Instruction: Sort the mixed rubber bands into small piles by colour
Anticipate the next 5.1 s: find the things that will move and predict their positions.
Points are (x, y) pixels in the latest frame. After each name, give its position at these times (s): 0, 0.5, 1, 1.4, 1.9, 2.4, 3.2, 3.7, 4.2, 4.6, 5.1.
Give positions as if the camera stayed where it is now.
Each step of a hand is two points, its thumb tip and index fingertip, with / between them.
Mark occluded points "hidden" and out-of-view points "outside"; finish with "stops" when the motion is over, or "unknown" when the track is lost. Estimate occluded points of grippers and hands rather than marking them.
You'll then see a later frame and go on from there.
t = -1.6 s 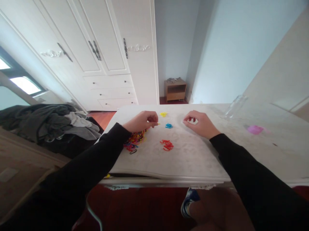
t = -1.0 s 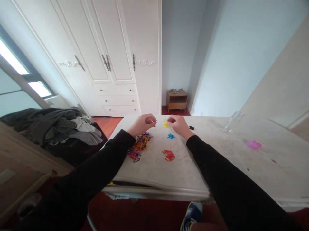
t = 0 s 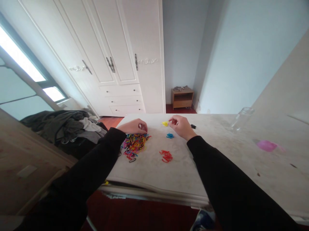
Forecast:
black rubber band: hidden hidden (147, 131) (155, 127) (162, 130) (164, 129) (181, 118) (193, 125) hidden hidden hidden
black rubber band: hidden hidden hidden hidden hidden hidden (162, 130) (161, 132) (163, 130) (165, 129) (186, 121)
left hand: (146, 133)/(146, 133) (147, 132)/(146, 132) (151, 126)/(147, 125) (158, 123)/(154, 121) (164, 131)/(163, 128) (165, 132)/(162, 128) (165, 132)/(163, 128) (166, 129)/(164, 125) (166, 129)/(162, 127) stops
right hand: (169, 124)/(169, 124) (168, 125)/(167, 127) (168, 127)/(166, 129) (165, 126)/(163, 128) (166, 124)/(165, 126) (165, 128)/(164, 129) (185, 119)/(184, 120) (194, 123)/(195, 125) (171, 136)/(167, 135) (169, 137)/(164, 133) (187, 122)/(187, 126)

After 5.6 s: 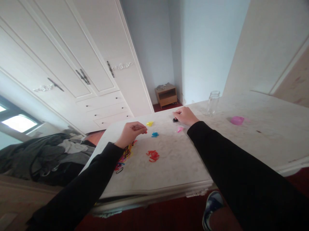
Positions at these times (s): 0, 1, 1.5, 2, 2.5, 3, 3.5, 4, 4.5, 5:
pink rubber band: hidden (148, 132) (148, 134) (158, 119) (169, 111) (179, 130) hidden hidden hidden hidden
red rubber band: (146, 133) (147, 135) (147, 137) (147, 147) hidden hidden hidden hidden hidden hidden
left hand: (149, 129)/(145, 130) (150, 134)/(146, 133) (151, 135)/(146, 133) (151, 145)/(148, 144) (150, 141)/(149, 143) (141, 129)/(140, 133) (133, 134)/(134, 135) (132, 137)/(137, 133) (133, 137)/(137, 133) (133, 134)/(137, 130)
right hand: (174, 113)/(176, 120) (154, 128)/(153, 131) (152, 136)/(149, 137) (156, 120)/(158, 128) (167, 112)/(172, 122) (170, 115)/(180, 127) stops

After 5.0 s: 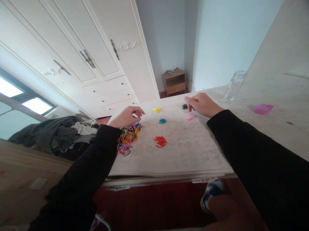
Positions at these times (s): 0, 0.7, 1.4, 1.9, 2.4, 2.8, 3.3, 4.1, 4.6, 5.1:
black rubber band: hidden hidden (152, 119) (158, 123) (185, 105) hidden hidden hidden hidden hidden
red rubber band: hidden hidden hidden hidden (139, 121) (139, 121) (142, 118) (156, 135) hidden hidden
left hand: (140, 119)/(144, 116) (139, 123)/(142, 120) (153, 120)/(149, 113) (159, 124)/(156, 117) (145, 114)/(143, 113) (140, 116)/(141, 115) (141, 119)/(143, 118) (156, 139)/(157, 131) (143, 126)/(146, 122) (140, 124)/(146, 118)
right hand: (184, 98)/(191, 112) (182, 98)/(190, 112) (170, 114)/(174, 116) (161, 121)/(160, 124) (188, 104)/(188, 105) (189, 104)/(189, 104) (189, 104)/(189, 105) (187, 106)/(186, 108) stops

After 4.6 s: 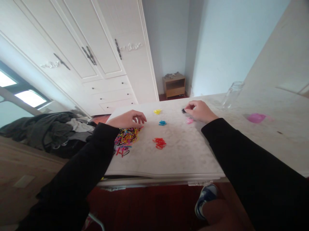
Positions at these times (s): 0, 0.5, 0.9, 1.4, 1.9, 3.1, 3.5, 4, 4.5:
blue rubber band: hidden hidden (147, 123) (155, 128) (158, 130) (162, 122) (161, 126) (161, 126) hidden
black rubber band: hidden hidden hidden hidden (155, 126) (157, 130) (157, 126) (158, 125) (156, 118)
left hand: (143, 127)/(146, 123) (140, 125)/(146, 119) (147, 124)/(146, 119) (156, 129)/(154, 122) (157, 127)/(155, 119) (159, 130)/(158, 121) (159, 125)/(156, 119) (159, 125)/(155, 120) (157, 117)/(151, 114)
right hand: (187, 111)/(186, 112) (187, 111)/(186, 112) (186, 110)/(185, 112) (157, 129)/(158, 129) (162, 130)/(160, 131) (165, 121)/(165, 122) (166, 123)/(166, 124) (164, 124)/(162, 126) (160, 121)/(159, 124)

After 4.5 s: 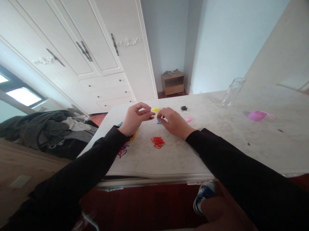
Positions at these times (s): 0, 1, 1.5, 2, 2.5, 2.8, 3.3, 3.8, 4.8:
black rubber band: (154, 117) (185, 105) hidden hidden hidden hidden hidden hidden hidden
blue rubber band: hidden hidden hidden hidden hidden hidden (137, 120) (137, 123) (145, 122)
left hand: (155, 115)/(149, 112) (146, 108)/(143, 108) (142, 107)/(141, 105) (138, 112)/(137, 111) (133, 124)/(139, 120) (133, 122)/(139, 117) (138, 120)/(139, 115) (139, 120)/(143, 119) (144, 121)/(148, 119)
right hand: (159, 119)/(157, 122) (185, 105)/(187, 106) (187, 105)/(188, 104) (191, 100)/(190, 101) (190, 102)/(190, 104) (189, 103)/(190, 104) (188, 104)/(189, 106) stops

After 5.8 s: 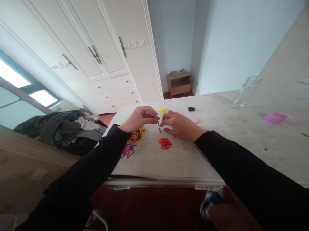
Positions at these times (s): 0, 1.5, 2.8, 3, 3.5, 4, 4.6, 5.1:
blue rubber band: (159, 128) (162, 120) (163, 120) (163, 121) (160, 120) (163, 122) (163, 122) hidden
pink rubber band: hidden hidden (163, 119) (165, 119) (168, 117) (172, 116) (171, 116) (169, 119)
left hand: (159, 122)/(156, 117) (162, 121)/(157, 117) (164, 122)/(159, 117) (164, 123)/(159, 117) (163, 121)/(159, 118) (158, 128)/(158, 127) (160, 132)/(158, 133) (158, 129)/(158, 130)
right hand: (163, 129)/(160, 130) (165, 121)/(166, 121) (165, 122)/(164, 123) (167, 121)/(166, 123) (171, 118)/(170, 120) (173, 116)/(172, 118) (173, 116)/(172, 118) (171, 120)/(169, 121)

